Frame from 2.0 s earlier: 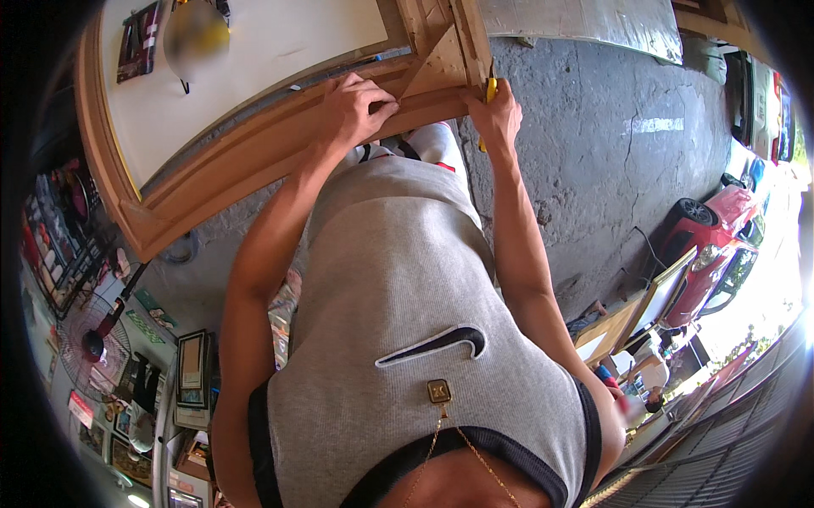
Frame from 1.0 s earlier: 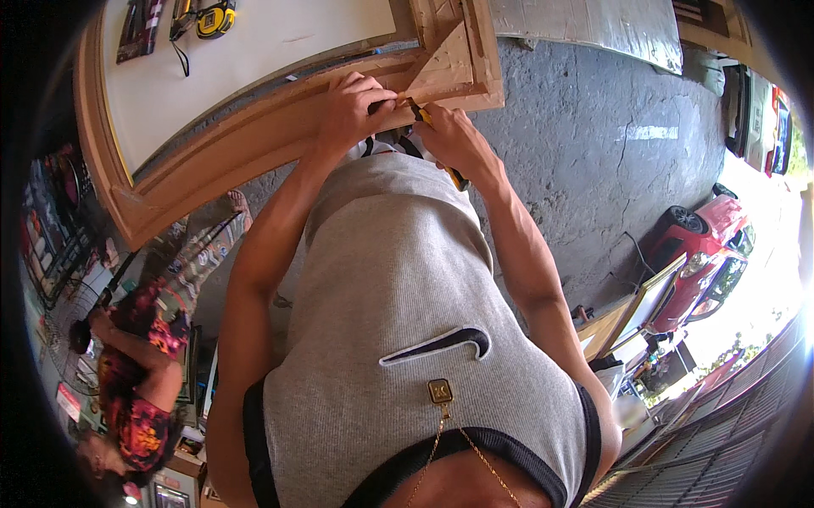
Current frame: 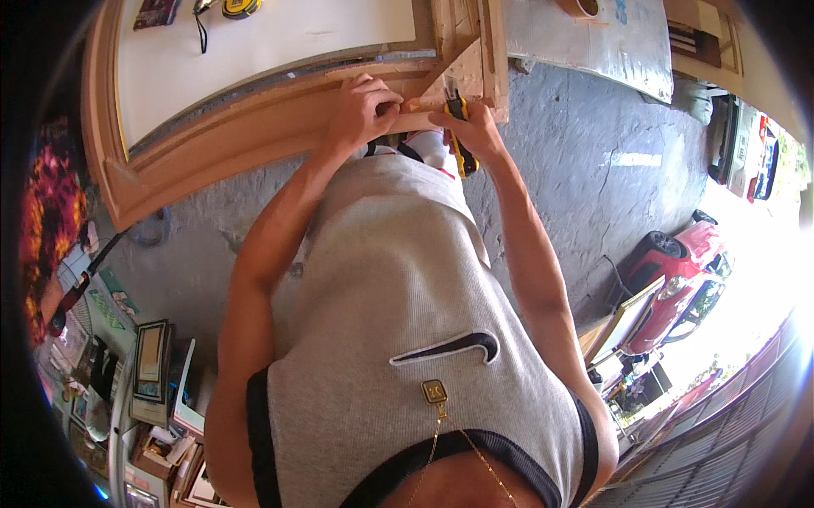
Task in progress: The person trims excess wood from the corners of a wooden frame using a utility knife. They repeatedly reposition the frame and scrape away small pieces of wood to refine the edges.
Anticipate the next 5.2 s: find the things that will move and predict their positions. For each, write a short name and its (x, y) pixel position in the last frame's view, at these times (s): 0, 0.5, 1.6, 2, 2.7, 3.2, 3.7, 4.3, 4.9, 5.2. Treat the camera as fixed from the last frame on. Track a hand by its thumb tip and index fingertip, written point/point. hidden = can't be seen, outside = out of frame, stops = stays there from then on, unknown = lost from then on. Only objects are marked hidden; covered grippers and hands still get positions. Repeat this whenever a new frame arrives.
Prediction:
yellow and black utility knife: (459, 127) (446, 122) (444, 113) (443, 111) (458, 120) (430, 126) (426, 128) (422, 131) (417, 124) (442, 131)
left hand: (399, 106)/(399, 99) (402, 110)/(402, 105) (416, 106)/(404, 102) (420, 106)/(404, 101) (419, 121)/(400, 114) (409, 115)/(399, 117) (404, 113)/(394, 118) (403, 116)/(392, 124) (403, 116)/(393, 119) (392, 104)/(387, 107)
right hand: (432, 117)/(438, 124) (416, 112)/(420, 109) (421, 107)/(435, 101) (424, 108)/(434, 99) (441, 120)/(451, 116) (426, 134)/(430, 113) (422, 139)/(428, 120) (421, 143)/(424, 118) (416, 137)/(428, 130) (435, 141)/(447, 134)

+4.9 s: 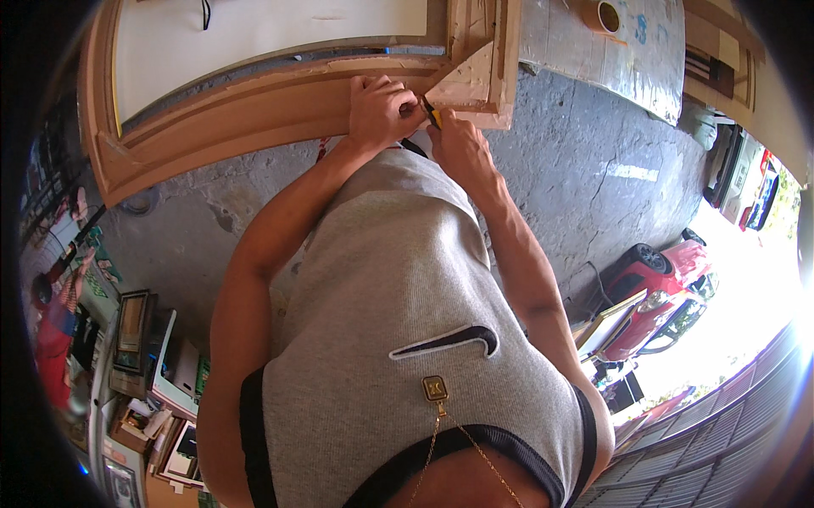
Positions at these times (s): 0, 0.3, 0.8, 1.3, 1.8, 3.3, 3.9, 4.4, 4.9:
yellow and black utility knife: (434, 117) (458, 127) (453, 129) (452, 130) (511, 123) (513, 130) (534, 117) (547, 52) (551, 14)
left hand: (421, 107)/(410, 109) (412, 94)/(407, 96) (412, 100)/(401, 97) (417, 107)/(398, 101) (397, 122)/(403, 108) (378, 123)/(373, 106) (360, 95)/(341, 98) (371, 100)/(359, 97) (365, 105)/(358, 96)
right hand: (431, 130)/(443, 124) (450, 136)/(462, 131) (445, 137)/(455, 134) (440, 137)/(453, 130) (479, 118)/(502, 123) (495, 133)/(494, 112) (517, 119)/(518, 116) (531, 66)/(548, 41) (540, 24)/(560, 12)

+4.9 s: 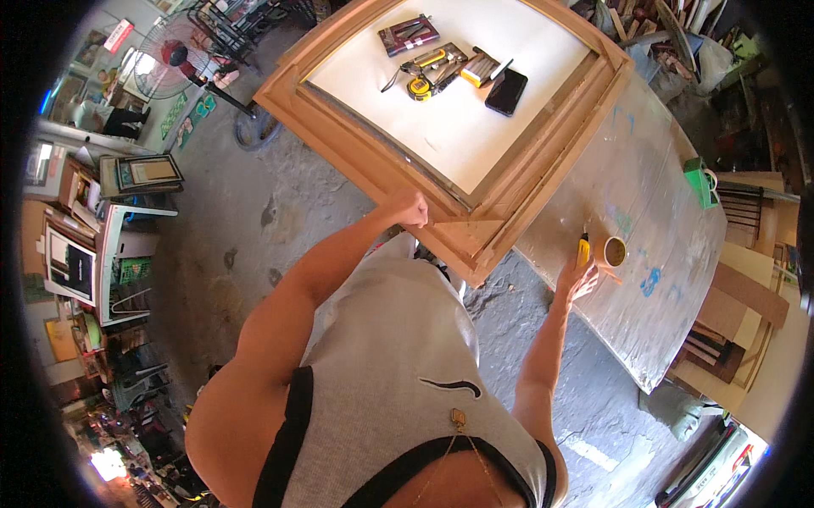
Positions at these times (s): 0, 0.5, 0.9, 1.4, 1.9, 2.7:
large wooden picture frame: (356, 156) (356, 156) (356, 156) (356, 156) (376, 138) (331, 143)
left hand: (420, 227)/(421, 220) (416, 223)/(416, 209) (418, 229)/(420, 226) (417, 259)/(411, 269) (390, 237)/(392, 242) (334, 195)/(327, 216)
right hand: (572, 259)/(593, 255) (483, 263)/(499, 250) (445, 262)/(459, 239) (546, 210)/(552, 206) (597, 94)/(617, 103) (623, 88)/(621, 91)

